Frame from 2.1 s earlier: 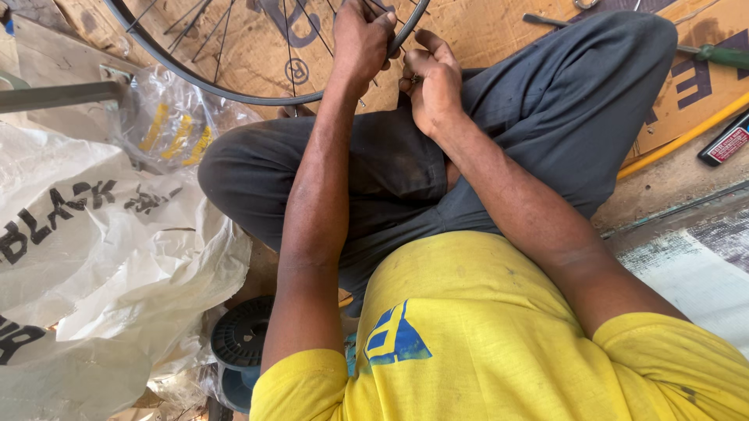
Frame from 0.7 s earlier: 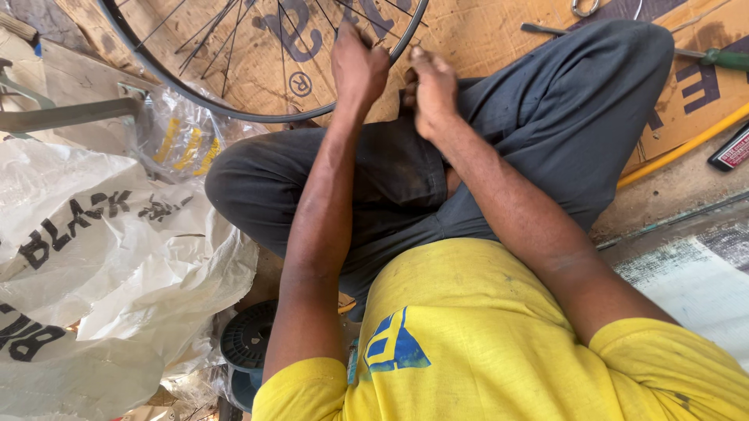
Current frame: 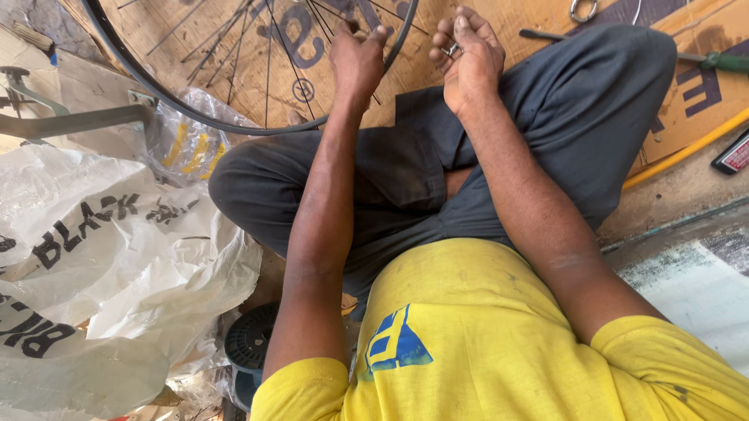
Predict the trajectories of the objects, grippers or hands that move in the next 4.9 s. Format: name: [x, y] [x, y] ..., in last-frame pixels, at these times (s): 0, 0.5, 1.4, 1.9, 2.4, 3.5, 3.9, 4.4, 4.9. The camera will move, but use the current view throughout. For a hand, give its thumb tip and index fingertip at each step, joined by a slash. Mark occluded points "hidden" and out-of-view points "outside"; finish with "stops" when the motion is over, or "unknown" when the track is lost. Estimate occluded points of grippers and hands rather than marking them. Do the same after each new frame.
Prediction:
black spoked bicycle wheel: [252, 42] [282, 38] [293, 48] [298, 50] outside [297, 50] stops
left hand: [378, 25]/[356, 20] [404, 50]/[397, 48] [411, 38]/[403, 43] [407, 43]/[395, 42] [413, 58]/[400, 53] [409, 51]/[395, 49] [404, 43]/[400, 49] [409, 42]/[403, 53] [410, 41]/[403, 48]
right hand: [461, 23]/[458, 10] [476, 29]/[472, 16] [464, 28]/[460, 18] [472, 23]/[473, 14] [464, 25]/[465, 24] [471, 21]/[468, 23] [451, 57]/[451, 54] [425, 79]/[425, 74] [419, 75]/[424, 65]

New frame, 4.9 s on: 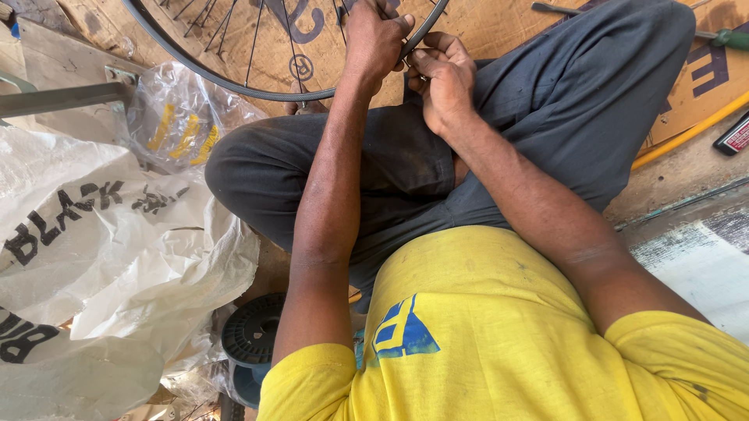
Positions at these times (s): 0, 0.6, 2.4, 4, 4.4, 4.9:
black spoked bicycle wheel: [283, 29] [285, 31] outside outside outside [284, 3]
bunch of small silver spoke nipples: hidden hidden hidden hidden [446, 6] [453, 31]
left hand: [410, 13]/[402, 21] [411, 11]/[396, 18] [339, 16]/outside outside outside outside/[398, 11]
right hand: [420, 51]/[424, 40] [438, 28]/[415, 32] unknown

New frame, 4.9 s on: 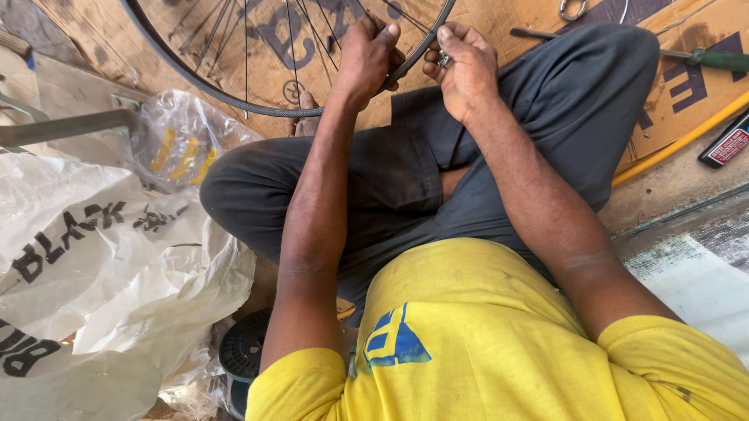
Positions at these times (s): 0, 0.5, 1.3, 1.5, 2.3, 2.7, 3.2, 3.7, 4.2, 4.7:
black spoked bicycle wheel: [288, 35] [293, 40] [288, 28] [289, 24] outside [284, 11] [286, 20] outside outside outside
bunch of small silver spoke nipples: [444, 58] [448, 51] [446, 42] [447, 43] [425, 85] [422, 83] [419, 81] hidden hidden hidden
left hand: [396, 25]/[392, 41] [403, 23]/[401, 40] [408, 24]/[395, 24] [404, 29]/[391, 30] [404, 20]/[392, 20] [403, 20]/[393, 21] [403, 20]/[394, 21] [405, 26]/[396, 36] [407, 28]/[398, 35] [405, 26]/[397, 24]
right hand: [445, 31]/[442, 30] [449, 17]/[447, 23] [450, 11]/[448, 13] [451, 10]/[450, 13] [416, 55]/[416, 55] [415, 62]/[415, 57] [415, 60]/[416, 50] [420, 51]/[413, 50] [419, 61]/[419, 44] [430, 45]/[414, 47]

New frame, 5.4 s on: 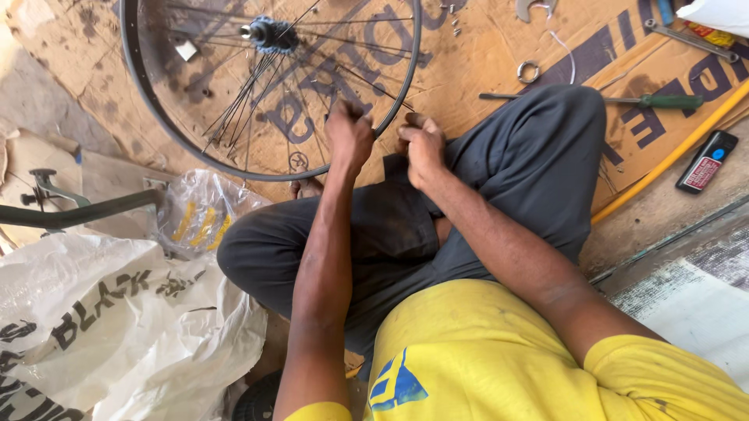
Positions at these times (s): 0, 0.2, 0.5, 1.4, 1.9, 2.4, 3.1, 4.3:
black spoked bicycle wheel: [272, 49] [280, 60] [298, 77] [286, 97] [285, 99] [281, 95] [280, 63] [283, 46]
bunch of small silver spoke nipples: hidden [439, 122] [433, 123] [405, 121] [409, 116] [404, 115] [409, 115] hidden
left hand: [366, 114]/[359, 110] [351, 122]/[349, 120] [354, 123]/[337, 127] [373, 98]/[366, 106] [370, 99]/[361, 102] [371, 97]/[358, 96] [374, 100]/[363, 108] [376, 94]/[365, 101]
right hand: [407, 124]/[406, 117] [442, 104]/[442, 96] [437, 94]/[433, 90] [410, 97]/[408, 94] [413, 88]/[410, 88] [407, 92]/[406, 92] [410, 93]/[411, 93] [385, 120]/[385, 118]

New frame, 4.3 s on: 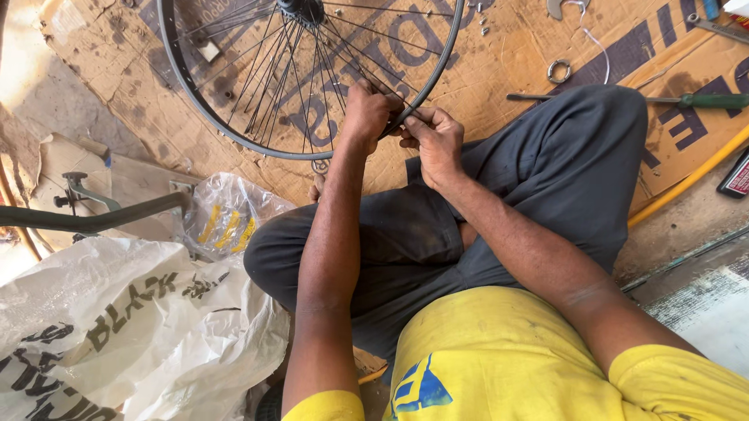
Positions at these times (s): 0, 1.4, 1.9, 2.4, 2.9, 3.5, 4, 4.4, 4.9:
black spoked bicycle wheel: [309, 42] [308, 47] [305, 33] [302, 22] [305, 21] [304, 26] [307, 27] [306, 60] [313, 92]
left hand: [402, 90]/[391, 98] [403, 86]/[389, 92] [402, 83]/[387, 93] [398, 82]/[388, 92] [398, 89]/[391, 97] [399, 91]/[386, 95] [407, 111]/[393, 102] [381, 153]/[376, 139] [382, 152]/[380, 130]
right hand: [411, 118]/[410, 115] [415, 115]/[414, 111] [417, 104]/[408, 102] [419, 103]/[412, 99] [417, 110]/[413, 100] [416, 116]/[414, 101] [416, 109]/[408, 108] [427, 94]/[427, 106] [432, 92]/[423, 103]

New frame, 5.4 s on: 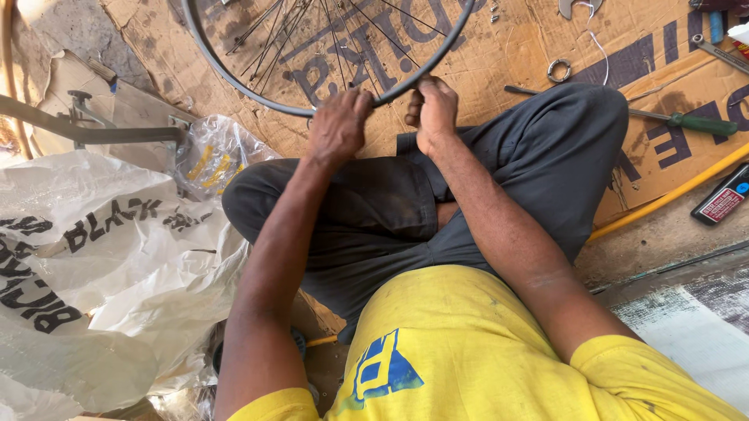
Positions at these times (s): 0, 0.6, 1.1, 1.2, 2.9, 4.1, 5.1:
black spoked bicycle wheel: [328, 33] [323, 47] [331, 46] [328, 48] [315, 28] [318, 54] [320, 64]
left hand: [365, 109]/[366, 103] [375, 122]/[373, 109] [373, 127]/[370, 115] [373, 128]/[370, 112] [346, 6]/[349, 5] [396, 68]/[392, 70] [414, 57]/[414, 63]
right hand: [424, 76]/[419, 81] [370, 38]/[372, 43] [382, 56]/[392, 67] [384, 50]/[395, 62] outside [454, 88]/[452, 76] [426, 87]/[436, 85]

